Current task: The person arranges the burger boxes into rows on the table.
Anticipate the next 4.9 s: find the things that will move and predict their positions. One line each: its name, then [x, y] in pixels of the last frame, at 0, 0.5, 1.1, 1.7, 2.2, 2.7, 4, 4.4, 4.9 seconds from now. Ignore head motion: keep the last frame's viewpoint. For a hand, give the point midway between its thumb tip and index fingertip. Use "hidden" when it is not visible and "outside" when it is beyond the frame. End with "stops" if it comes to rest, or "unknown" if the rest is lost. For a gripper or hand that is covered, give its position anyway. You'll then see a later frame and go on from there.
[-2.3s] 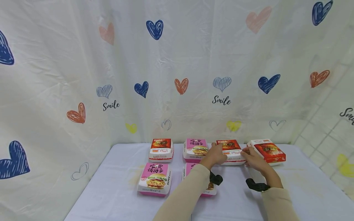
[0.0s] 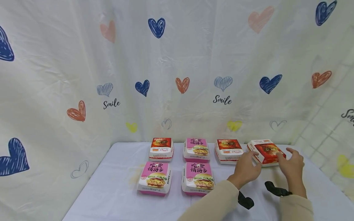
red and white burger box: [267, 152] [267, 152] [266, 153] [268, 158] [270, 164] [270, 170] [264, 180] [263, 180] [261, 180]
left hand: [267, 160] [271, 164] [274, 165] [273, 166] [269, 170] [269, 177] [262, 184] [259, 184] [257, 182]

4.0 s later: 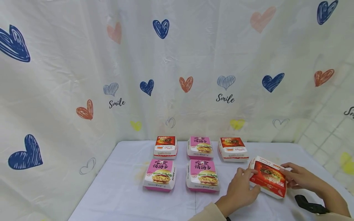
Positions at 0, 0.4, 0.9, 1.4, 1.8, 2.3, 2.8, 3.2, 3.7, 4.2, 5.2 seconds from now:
red and white burger box: [268, 177] [266, 177] [264, 177] [261, 176] [259, 175] [258, 175] [258, 175] [257, 176] stops
left hand: [265, 180] [262, 180] [260, 178] [260, 176] [259, 176] [257, 175] [256, 174] [255, 173] [256, 175] [254, 175] [250, 175]

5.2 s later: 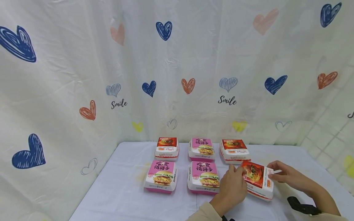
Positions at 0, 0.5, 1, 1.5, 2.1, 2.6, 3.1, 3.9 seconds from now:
red and white burger box: [257, 179] [257, 178] [255, 178] [253, 178] [251, 178] [250, 178] stops
right hand: [273, 171] [273, 172] [272, 173] [272, 174] [269, 175] [265, 171] stops

